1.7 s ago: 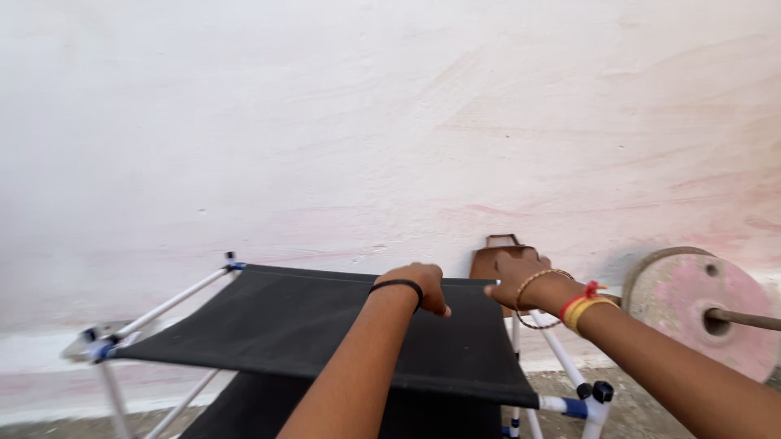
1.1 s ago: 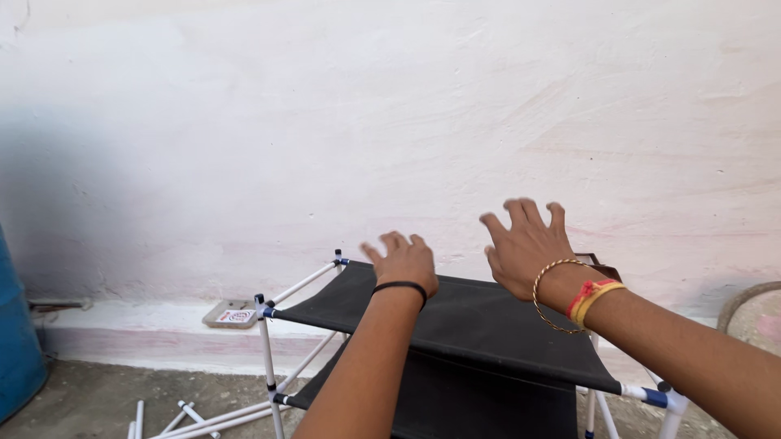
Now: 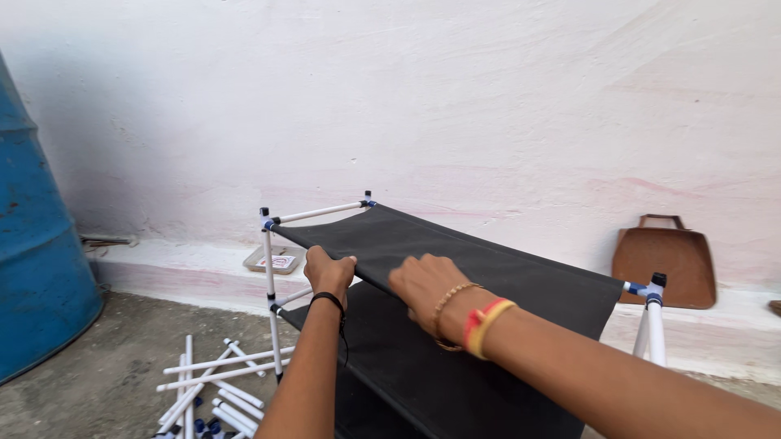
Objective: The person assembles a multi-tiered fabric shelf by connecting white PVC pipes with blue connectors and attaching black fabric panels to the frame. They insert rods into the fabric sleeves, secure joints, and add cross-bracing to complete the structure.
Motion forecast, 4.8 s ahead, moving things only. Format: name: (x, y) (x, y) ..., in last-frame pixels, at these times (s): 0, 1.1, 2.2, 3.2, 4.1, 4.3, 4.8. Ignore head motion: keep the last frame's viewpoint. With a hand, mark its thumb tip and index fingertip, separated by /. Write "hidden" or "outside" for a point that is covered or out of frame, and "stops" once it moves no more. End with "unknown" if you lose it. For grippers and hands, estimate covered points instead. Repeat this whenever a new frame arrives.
white pipe rack with black fabric shelves: (445, 335) (412, 337) (305, 341) (305, 341) (299, 350) stops
left hand: (354, 259)/(334, 259) (331, 279)/(316, 279) (389, 228)/(393, 219) (394, 378)/(393, 368) (407, 414)/(415, 396) (407, 405)/(413, 391) (401, 397)/(406, 399)
right hand: (419, 307)/(412, 291) (530, 273)/(546, 289) (429, 260)/(430, 278) (461, 426)/(449, 402) (429, 435)/(432, 414) stops

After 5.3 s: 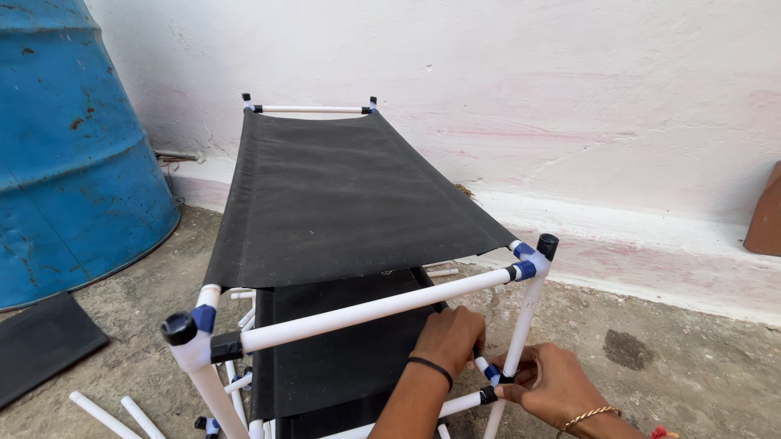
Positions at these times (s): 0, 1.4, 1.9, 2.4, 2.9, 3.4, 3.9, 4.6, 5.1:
left hand: (470, 348)/(473, 350) (477, 351)/(481, 355) (470, 343)/(474, 343) (513, 344)/(496, 314) (471, 425)/(465, 399) (447, 408)/(452, 415) (452, 420)/(431, 409) (463, 419)/(427, 395) (467, 417)/(434, 381)
right hand: (497, 391)/(496, 373) (492, 383)/(495, 358) (495, 383)/(500, 356) (512, 375)/(512, 348) (508, 422)/(505, 404) (486, 437)/(481, 428) outside/(473, 437) outside/(479, 429) outside/(489, 412)

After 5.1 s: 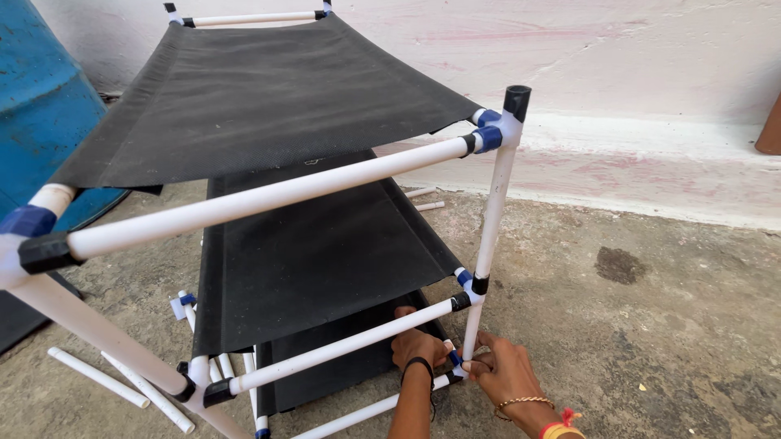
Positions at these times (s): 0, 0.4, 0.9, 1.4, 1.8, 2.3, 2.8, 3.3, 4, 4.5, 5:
white pipe rack with black fabric shelves: (307, 207) (309, 209) (304, 208) (295, 208) (287, 199) (294, 197) (294, 194) (311, 203) (341, 197) (352, 198) (361, 179)
left hand: (450, 347)/(415, 316) (437, 316)/(404, 312) (440, 314)/(421, 315) (439, 307)/(413, 306) (437, 297)/(416, 299) (442, 290)/(432, 292) (440, 289)/(414, 290) (476, 291)/(451, 285) (624, 208)/(605, 194) (279, 110)/(232, 87) (306, 89)/(257, 110)
right hand: (467, 368)/(472, 340) (468, 356)/(474, 324) (459, 359)/(470, 323) (463, 342)/(470, 328) (460, 329)/(469, 315) (461, 328)/(474, 309) (458, 328)/(466, 309) (486, 301)/(489, 294) (571, 122)/(570, 170) (461, 136)/(464, 164) (492, 87)/(473, 88)

